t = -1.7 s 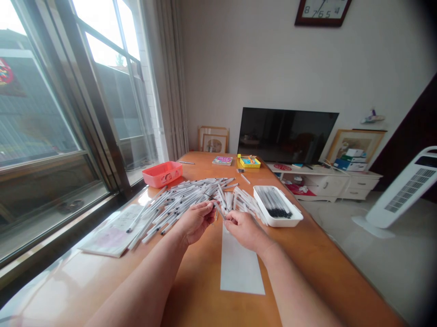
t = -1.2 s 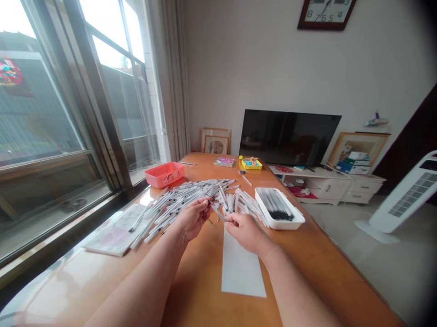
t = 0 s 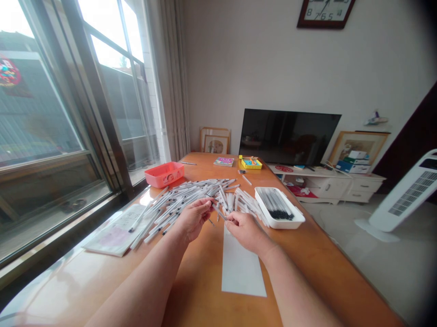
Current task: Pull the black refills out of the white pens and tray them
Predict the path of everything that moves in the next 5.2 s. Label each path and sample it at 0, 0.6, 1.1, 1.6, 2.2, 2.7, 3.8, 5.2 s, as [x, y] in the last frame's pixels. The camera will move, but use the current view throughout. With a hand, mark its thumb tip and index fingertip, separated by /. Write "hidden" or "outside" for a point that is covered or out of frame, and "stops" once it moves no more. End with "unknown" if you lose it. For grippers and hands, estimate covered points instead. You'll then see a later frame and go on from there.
right hand: [229, 224]/[229, 230] [229, 222]/[228, 227] [228, 218]/[227, 225] [227, 216]/[225, 220] [228, 210]/[227, 221] [227, 211]/[225, 224] [229, 211]/[226, 223] [223, 217]/[227, 218]

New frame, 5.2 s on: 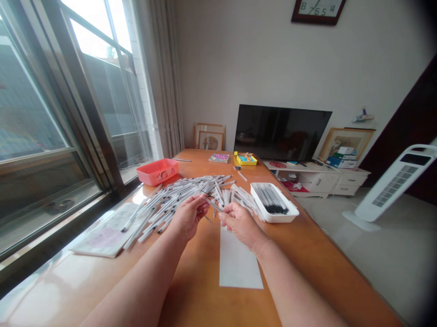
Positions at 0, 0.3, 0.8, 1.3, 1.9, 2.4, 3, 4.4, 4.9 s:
translucent white pen: [218, 209] [218, 209] [220, 214] [220, 220] [236, 206] [242, 201] [242, 199] [236, 201] [238, 201]
left hand: [207, 196]/[205, 198] [206, 195]/[207, 195] [205, 195]/[206, 195] [208, 196]/[210, 199] [193, 197]/[193, 196] [221, 225]/[232, 223] [226, 219]/[229, 221] [229, 209]/[228, 212] [225, 208]/[228, 212]
right hand: [219, 213]/[224, 214] [222, 211]/[223, 220] [222, 209]/[219, 221] [217, 217]/[216, 225] [234, 202]/[233, 206] [239, 198]/[240, 204] [240, 198]/[241, 205] [238, 196]/[239, 200] [237, 196]/[237, 202]

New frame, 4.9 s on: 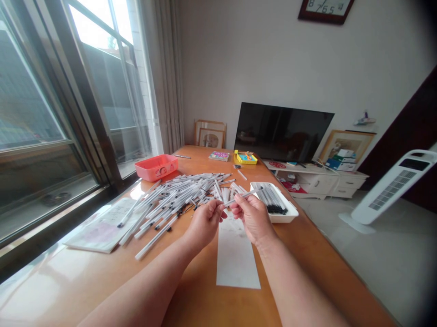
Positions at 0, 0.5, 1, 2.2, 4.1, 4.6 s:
translucent white pen: [238, 200] [239, 200] [239, 199] [276, 188] hidden hidden
left hand: [225, 207]/[227, 211] [225, 206]/[226, 211] [226, 206]/[226, 214] [215, 199]/[212, 197] unknown
right hand: [237, 195]/[236, 201] [237, 195]/[235, 201] [236, 195]/[235, 201] [283, 194]/[283, 193] [247, 217]/[249, 218] [244, 214]/[247, 218]

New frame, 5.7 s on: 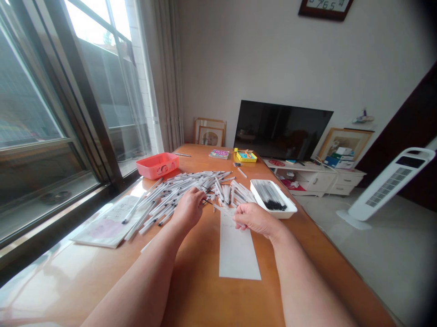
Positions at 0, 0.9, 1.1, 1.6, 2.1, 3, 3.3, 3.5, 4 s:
left hand: [199, 201]/[206, 202] [207, 197]/[209, 181] [217, 199]/[219, 198] [219, 196]/[219, 199] unknown
right hand: [236, 221]/[236, 222] [226, 217]/[226, 216] [226, 216]/[227, 214] [229, 213]/[230, 213] [235, 210]/[235, 211] [235, 210]/[235, 211] [233, 211]/[233, 212] [230, 215]/[230, 216] [227, 219]/[226, 220]

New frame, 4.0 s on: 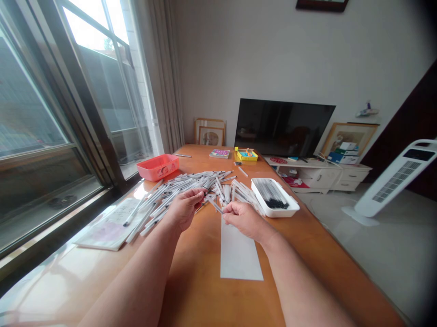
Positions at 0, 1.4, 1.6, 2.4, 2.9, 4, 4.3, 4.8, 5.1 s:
translucent white pen: [221, 212] [227, 203] [228, 203] [227, 205] [226, 205] [224, 202] [222, 204] stops
right hand: [227, 219]/[226, 220] [227, 205]/[228, 206] [228, 204]/[229, 209] [229, 201]/[231, 214] [229, 201]/[232, 215] [227, 205]/[230, 206] [228, 201]/[228, 213] [225, 207]/[226, 214] [224, 207]/[224, 221]

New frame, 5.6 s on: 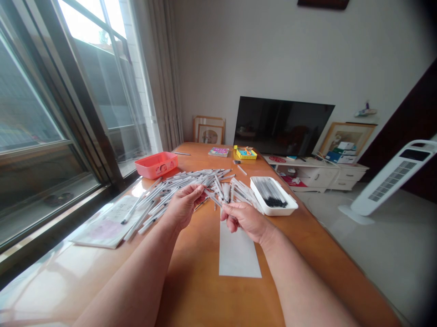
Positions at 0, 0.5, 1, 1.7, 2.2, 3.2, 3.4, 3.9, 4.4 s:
translucent white pen: [218, 203] [226, 206] [235, 198] [236, 198] [237, 190] stops
left hand: [204, 188]/[205, 190] [200, 185]/[202, 187] [212, 207]/[214, 198] [210, 207]/[208, 209] [211, 197]/[213, 195] [220, 200]/[218, 201] [221, 200]/[222, 201] [229, 201]/[227, 206] [225, 199]/[225, 202]
right hand: [224, 205]/[223, 220] [225, 206]/[223, 211] [232, 196]/[230, 201] [234, 195]/[232, 200] [234, 195]/[235, 198] [236, 193]/[236, 195] [234, 194]/[235, 195] [239, 189]/[236, 197] [238, 187]/[234, 195]

